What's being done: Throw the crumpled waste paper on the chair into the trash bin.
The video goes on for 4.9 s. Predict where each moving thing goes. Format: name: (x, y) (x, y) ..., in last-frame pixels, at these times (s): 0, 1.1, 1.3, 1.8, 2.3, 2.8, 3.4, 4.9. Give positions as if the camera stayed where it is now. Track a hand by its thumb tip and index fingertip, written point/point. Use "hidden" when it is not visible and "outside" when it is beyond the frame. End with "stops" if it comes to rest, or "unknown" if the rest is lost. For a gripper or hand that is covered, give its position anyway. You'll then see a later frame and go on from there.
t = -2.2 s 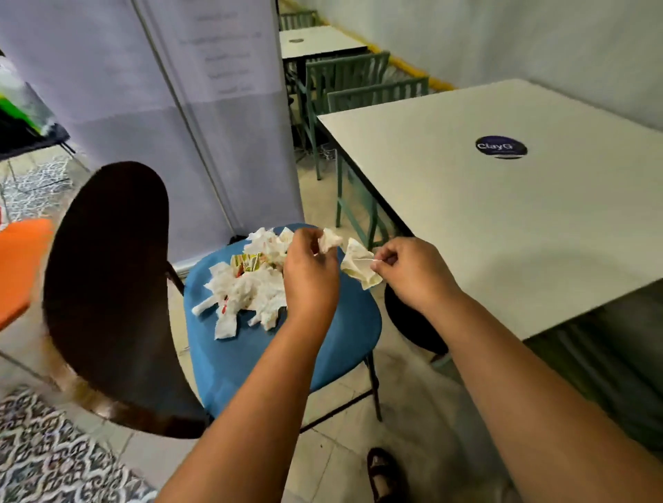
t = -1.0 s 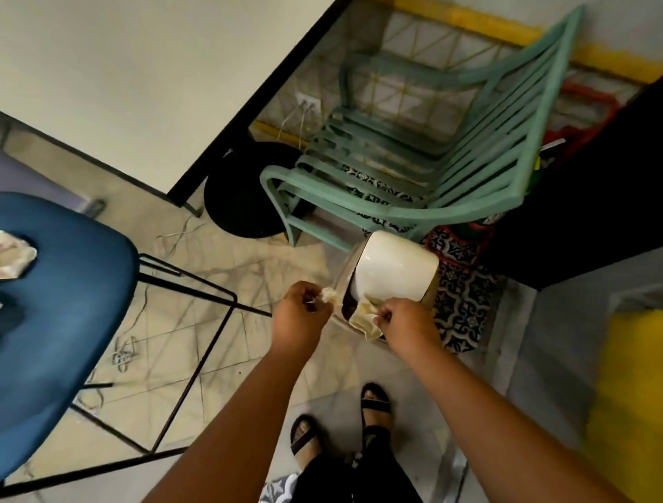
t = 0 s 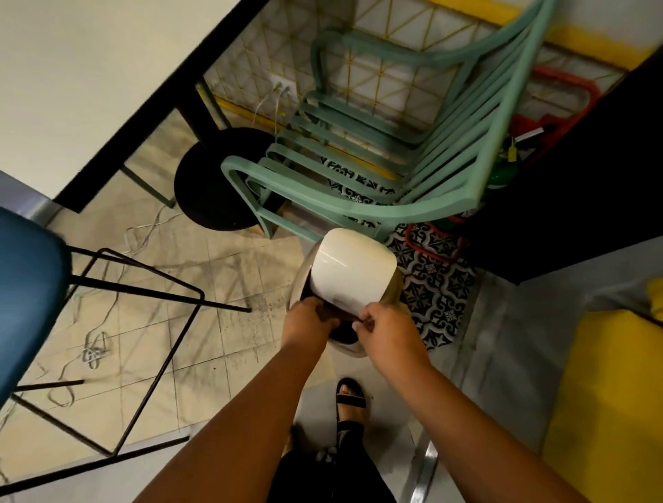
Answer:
crumpled white tissue: outside outside outside outside outside outside outside (325, 295)
small crumpled white tissue: hidden hidden hidden hidden outside outside outside (275, 300)
left hand: (335, 320)/(324, 308) outside outside outside outside outside outside (282, 313)/(273, 303)
right hand: (354, 318)/(359, 314) outside outside outside outside outside outside (328, 319)/(326, 315)

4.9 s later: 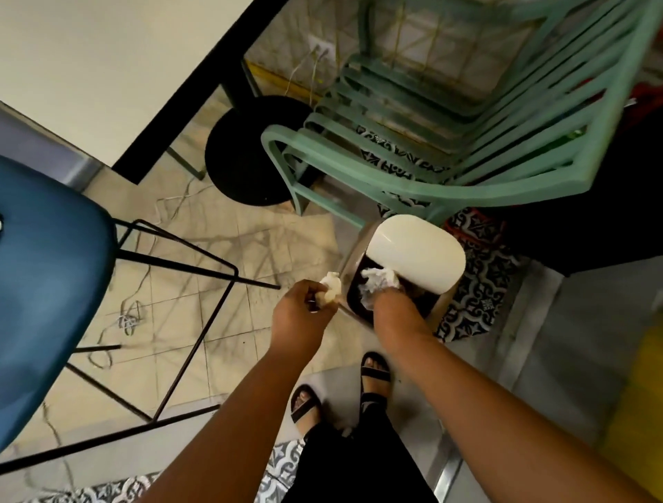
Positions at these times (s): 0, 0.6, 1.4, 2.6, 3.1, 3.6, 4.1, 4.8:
small crumpled white tissue: (329, 287) (374, 293) hidden hidden hidden hidden hidden hidden
small crumpled white tissue: outside outside outside outside outside outside outside (269, 267)
crumpled white tissue: outside outside outside outside outside outside outside (333, 270)
left hand: (337, 302)/(327, 291) (376, 297)/(373, 291) (270, 290)/(261, 274) outside outside outside outside (261, 283)/(252, 256)
right hand: (380, 309)/(377, 304) (390, 318)/(384, 307) (296, 284)/(298, 271) outside outside outside outside (338, 278)/(338, 287)

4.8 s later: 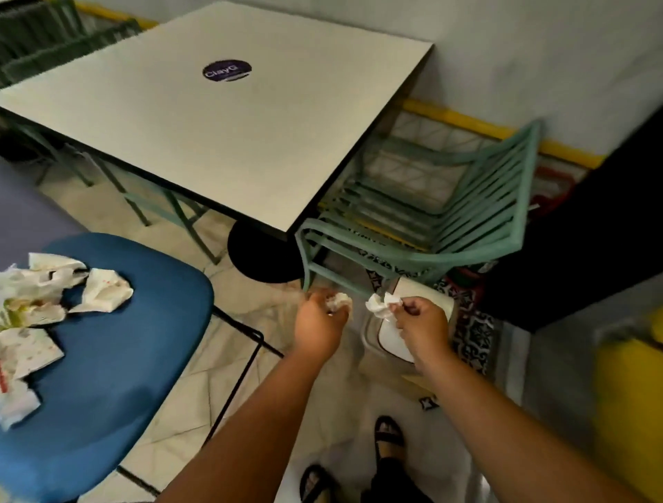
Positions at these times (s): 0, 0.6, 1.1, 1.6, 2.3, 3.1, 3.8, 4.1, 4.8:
small crumpled white tissue: (339, 303) (376, 332) (392, 336) hidden hidden hidden hidden hidden hidden
crumpled white tissue: (381, 304) (403, 339) hidden hidden hidden hidden hidden hidden hidden
flattened cream paper cup: (104, 291) (104, 291) (104, 291) (104, 291) (104, 291) (100, 294) (103, 306) (101, 308) (106, 302)
crumpled white tissue: outside outside outside outside outside outside outside outside (26, 321)
white swing lid of trash bin: (416, 314) (419, 307) (418, 307) (425, 301) stops
left hand: (346, 305)/(334, 291) (397, 329)/(386, 320) (399, 331)/(393, 322) (413, 337)/(407, 329) (234, 315)/(219, 309) (95, 322)/(69, 327) outside outside (17, 305)/outside
right hand: (390, 304)/(393, 308) (415, 339)/(415, 338) (422, 344)/(416, 338) (440, 321)/(441, 317) (255, 319)/(250, 297) (105, 303)/(87, 279) (107, 314)/(96, 300) (105, 315)/(92, 299) (107, 310)/(96, 293)

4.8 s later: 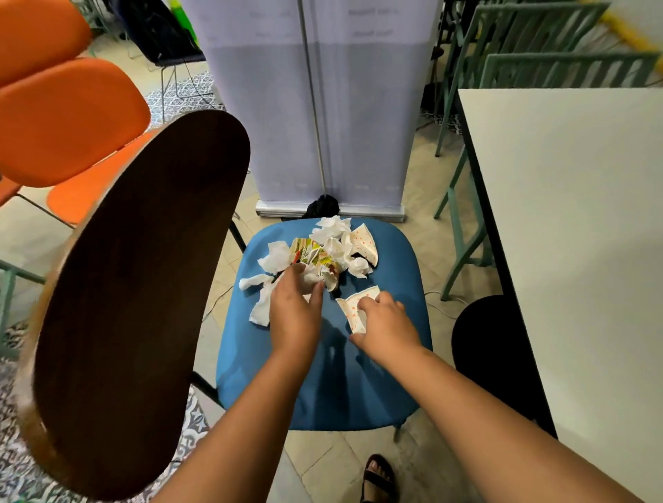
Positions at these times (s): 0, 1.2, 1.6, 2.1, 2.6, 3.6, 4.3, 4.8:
flattened cream paper cup: (357, 309) outside outside hidden hidden hidden hidden hidden
crumpled white tissue: (315, 277) outside outside outside hidden hidden hidden hidden
left hand: (320, 280)/(306, 265) outside outside outside outside (354, 426)/(340, 399) (297, 311)/(285, 303) (270, 302)/(254, 292)
right hand: (350, 331)/(359, 306) outside outside outside outside (349, 485)/(371, 443) (312, 313)/(311, 301) (294, 278)/(279, 276)

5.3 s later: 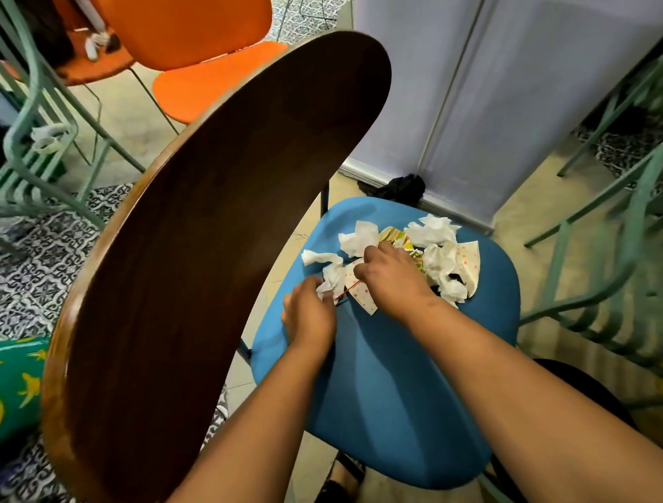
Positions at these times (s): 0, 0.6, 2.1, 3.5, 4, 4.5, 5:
long twisted white tissue: (330, 275) (327, 276) outside hidden hidden hidden hidden
thin red straw: (351, 286) (357, 290) outside hidden hidden hidden hidden
left hand: (324, 291)/(323, 280) (322, 289)/(321, 286) outside outside outside (377, 405)/(371, 367) (357, 332)/(347, 314)
right hand: (376, 275)/(360, 272) (390, 314)/(383, 308) outside outside outside (383, 406)/(411, 395) (447, 303)/(460, 285)

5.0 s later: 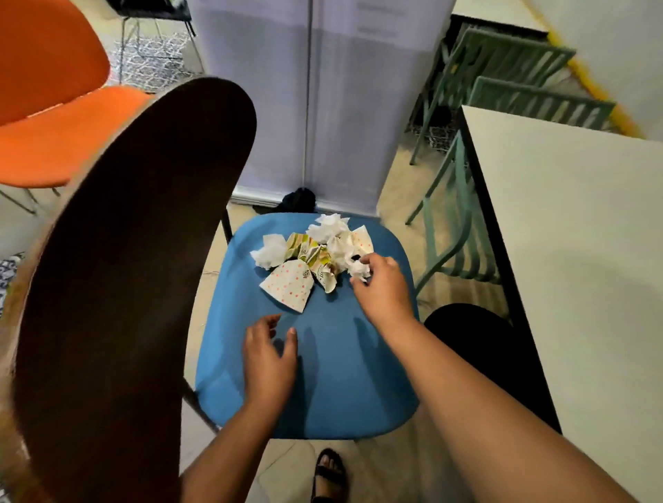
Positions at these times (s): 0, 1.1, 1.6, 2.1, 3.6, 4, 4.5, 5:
flattened polka-dot paper cup: (289, 285) (298, 284) (311, 297) (372, 389) outside outside hidden hidden
crumpled white tissue: (358, 269) (348, 270) (358, 279) (430, 439) hidden hidden hidden hidden
left hand: (292, 328)/(279, 316) (313, 297)/(275, 277) (332, 312)/(282, 285) (390, 429)/(352, 364) outside outside outside outside
right hand: (353, 277)/(359, 260) (356, 288)/(359, 282) (371, 304)/(374, 299) outside/(442, 497) outside outside outside outside

